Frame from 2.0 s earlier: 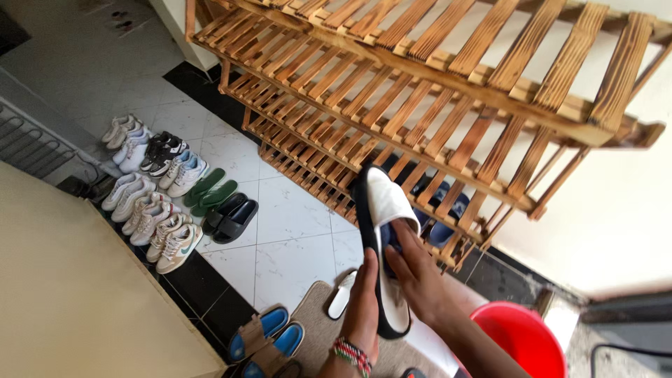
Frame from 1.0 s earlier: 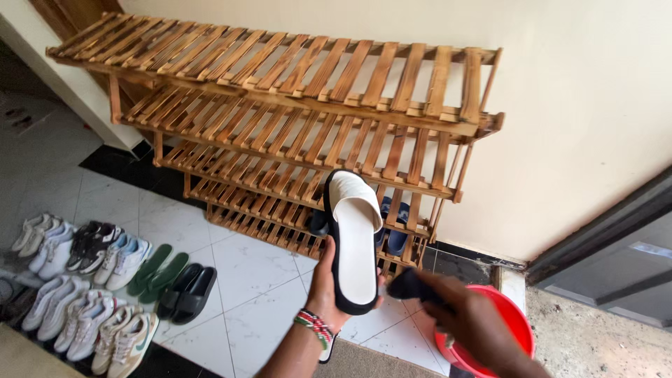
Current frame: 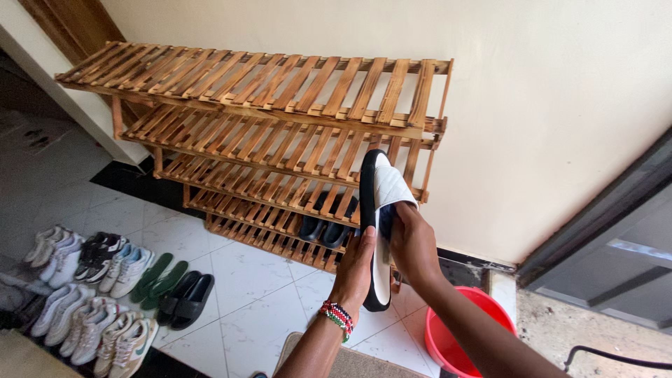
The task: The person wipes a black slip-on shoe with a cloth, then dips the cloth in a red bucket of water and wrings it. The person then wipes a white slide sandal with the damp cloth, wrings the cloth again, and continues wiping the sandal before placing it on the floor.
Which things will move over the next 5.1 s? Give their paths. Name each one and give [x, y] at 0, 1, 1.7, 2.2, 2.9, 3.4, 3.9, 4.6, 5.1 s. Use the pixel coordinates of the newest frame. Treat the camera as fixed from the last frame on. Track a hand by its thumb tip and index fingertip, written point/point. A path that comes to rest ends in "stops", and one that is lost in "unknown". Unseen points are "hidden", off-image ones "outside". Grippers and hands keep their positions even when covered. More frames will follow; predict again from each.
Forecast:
white slide sandal with black sole: [379, 226] [378, 233] [362, 222] [362, 228] [388, 269] [394, 276] [361, 251] [371, 261] [364, 265]
dark blue cloth: [387, 223] [380, 231] [360, 255] [362, 263] [416, 224] [414, 212] [439, 249] [390, 231] [377, 230]
left hand: [367, 229]/[370, 230] [358, 231]/[367, 238] [335, 221]/[357, 231] [342, 229]/[360, 243] [368, 257]/[404, 286] [375, 258]/[402, 284] [351, 254]/[355, 277] [371, 258]/[372, 286] [365, 256]/[366, 297]
right hand: [397, 225]/[390, 214] [385, 254]/[383, 218] [372, 274]/[359, 242] [381, 284]/[366, 251] [406, 243]/[400, 214] [424, 226]/[412, 192] [436, 225]/[434, 200] [388, 244]/[389, 223] [384, 239]/[384, 222]

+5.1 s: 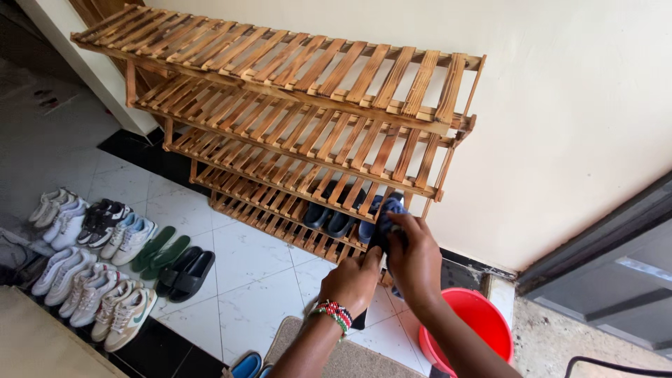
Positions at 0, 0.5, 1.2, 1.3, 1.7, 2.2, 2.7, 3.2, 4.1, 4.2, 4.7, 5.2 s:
white slide sandal with black sole: [374, 257] [382, 269] [378, 271] [371, 271] [353, 266] [329, 286] [381, 338] [373, 315] hidden hidden hidden hidden
dark blue cloth: [391, 223] [440, 240] [449, 259] [452, 267] [412, 235] [352, 279] [391, 324] [387, 318] [257, 243] [240, 239] [97, 195] [57, 153]
left hand: [376, 247]/[373, 289] [363, 252]/[378, 287] [359, 249]/[381, 288] [356, 251]/[372, 284] [335, 248]/[353, 282] [314, 280]/[323, 298] [275, 327]/[287, 334] [275, 311]/[298, 306] [232, 255]/[262, 248] [205, 240]/[238, 231] [97, 188]/[118, 196] [42, 167]/[61, 163]
right hand: [398, 232]/[399, 215] [433, 224]/[429, 206] [419, 233]/[410, 225] [418, 248]/[407, 234] [415, 237]/[405, 225] [353, 268]/[355, 251] [390, 325]/[391, 312] [382, 311]/[388, 305] [250, 251]/[259, 236] [229, 218]/[235, 219] [110, 190]/[106, 191] [44, 153]/[53, 160]

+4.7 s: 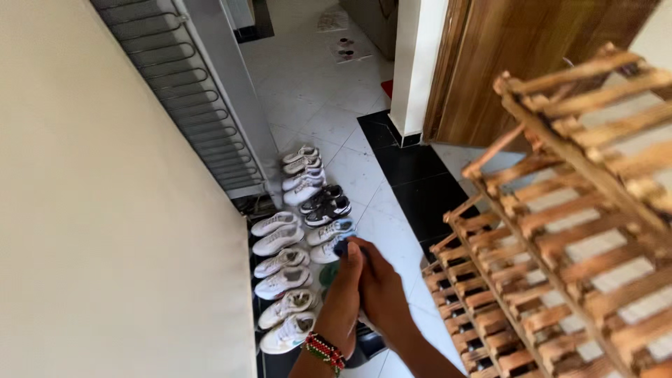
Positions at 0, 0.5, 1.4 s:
dark blue cloth: [342, 249] [333, 139] [358, 108]
left hand: [350, 247]/[356, 250] [310, 139]/[326, 144] [340, 112]/[359, 121]
right hand: [360, 258]/[353, 246] [324, 135]/[324, 142] [355, 100]/[348, 106]

